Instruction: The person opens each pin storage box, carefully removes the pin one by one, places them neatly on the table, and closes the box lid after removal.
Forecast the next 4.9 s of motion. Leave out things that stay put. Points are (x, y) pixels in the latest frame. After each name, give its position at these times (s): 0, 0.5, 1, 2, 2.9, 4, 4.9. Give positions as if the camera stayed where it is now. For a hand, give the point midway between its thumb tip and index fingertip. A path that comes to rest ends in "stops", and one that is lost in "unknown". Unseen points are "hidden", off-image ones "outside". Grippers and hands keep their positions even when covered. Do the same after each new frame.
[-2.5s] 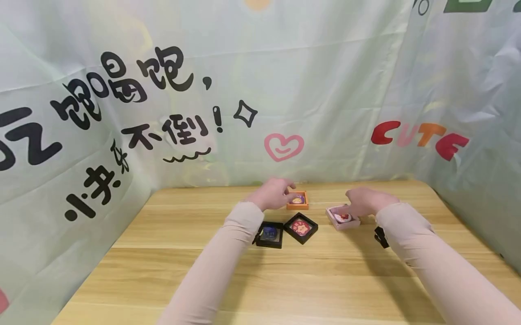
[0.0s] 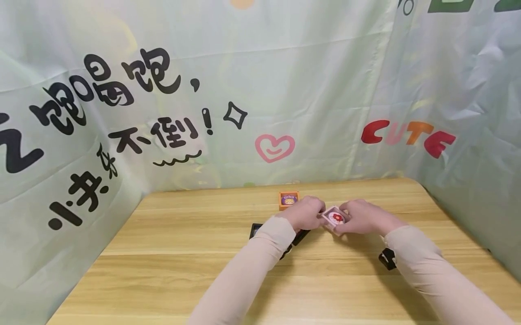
pink pin storage box: (335, 218) (331, 211) (316, 214) (296, 235) stops
round white pin with red flower: (336, 218) (332, 210) (316, 212) (295, 233) stops
left hand: (330, 221) (330, 210) (316, 211) (307, 241) (295, 236) stops
right hand: (341, 228) (337, 214) (323, 214) (304, 237) stops

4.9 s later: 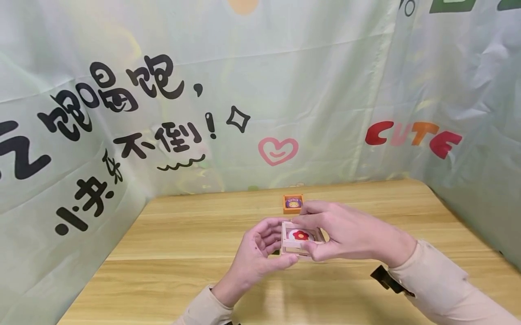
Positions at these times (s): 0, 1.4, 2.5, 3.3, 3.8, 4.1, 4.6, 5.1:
round white pin with red flower: (300, 237) (301, 242) (303, 242) (307, 246) (309, 247) (308, 246) (306, 245) (303, 240)
left hand: (298, 239) (299, 247) (302, 248) (304, 253) (306, 255) (306, 254) (305, 253) (301, 247)
right hand: (306, 243) (303, 233) (309, 225) (309, 217) (310, 215) (309, 214) (308, 213) (309, 192)

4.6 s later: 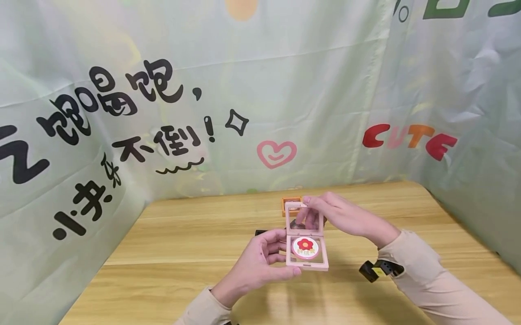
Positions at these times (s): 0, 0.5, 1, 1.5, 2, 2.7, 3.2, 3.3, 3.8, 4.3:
pink pin storage box: (305, 242) (302, 236) (297, 229) (292, 226) stops
round white pin with red flower: (305, 246) (302, 242) (297, 236) (293, 232) (289, 229) (291, 231) (292, 232) (292, 233) (293, 233) (302, 230)
left hand: (304, 254) (300, 248) (296, 243) (292, 238) stops
right hand: (307, 214) (308, 193) (319, 192) (308, 214) (296, 229) (293, 236) (294, 238) (293, 238) (297, 241) (304, 236)

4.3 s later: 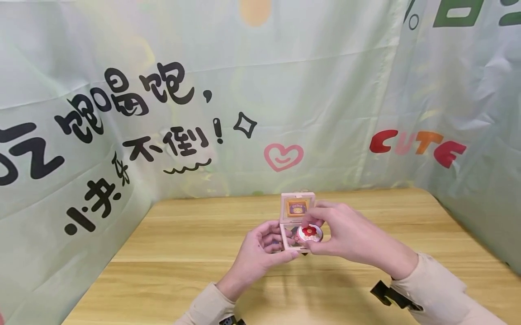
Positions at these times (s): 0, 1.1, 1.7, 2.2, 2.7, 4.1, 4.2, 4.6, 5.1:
pink pin storage box: (298, 226) (292, 220) (290, 217) (287, 213) (287, 214) (295, 227) stops
round white pin with red flower: (309, 233) (344, 232) (355, 245) (366, 262) (368, 264) (370, 269) stops
left hand: (298, 239) (291, 233) (288, 231) (286, 229) (287, 229) (291, 232) stops
right hand: (311, 239) (343, 237) (355, 251) (365, 267) (367, 270) (322, 229) (316, 228) (309, 226) (303, 228)

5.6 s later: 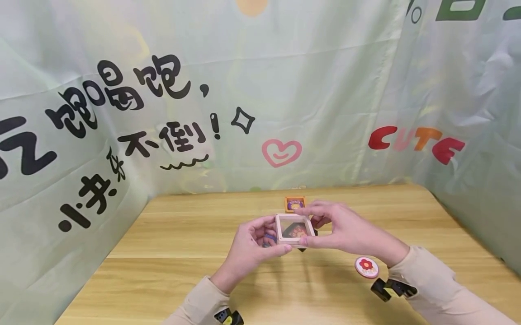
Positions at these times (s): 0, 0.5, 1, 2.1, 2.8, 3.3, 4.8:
pink pin storage box: (295, 229) (293, 230) (294, 233) (302, 234) (314, 223) (331, 217) (366, 224)
left hand: (291, 233) (290, 233) (291, 233) (298, 238) (299, 237) (297, 240) (290, 246)
right hand: (302, 228) (300, 227) (301, 229) (302, 236) (316, 225) (333, 218) (369, 226)

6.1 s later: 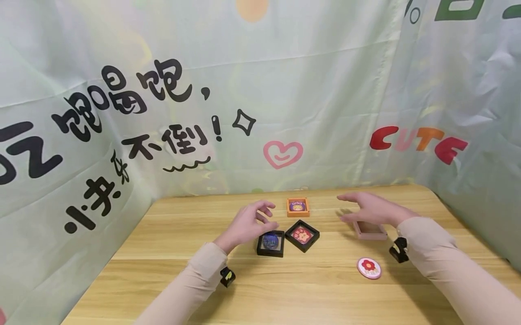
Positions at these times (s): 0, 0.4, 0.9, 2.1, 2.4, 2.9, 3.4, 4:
left hand: (282, 218) (282, 208) (290, 206) (296, 213) stops
right hand: (342, 208) (322, 203) (312, 205) (306, 214) stops

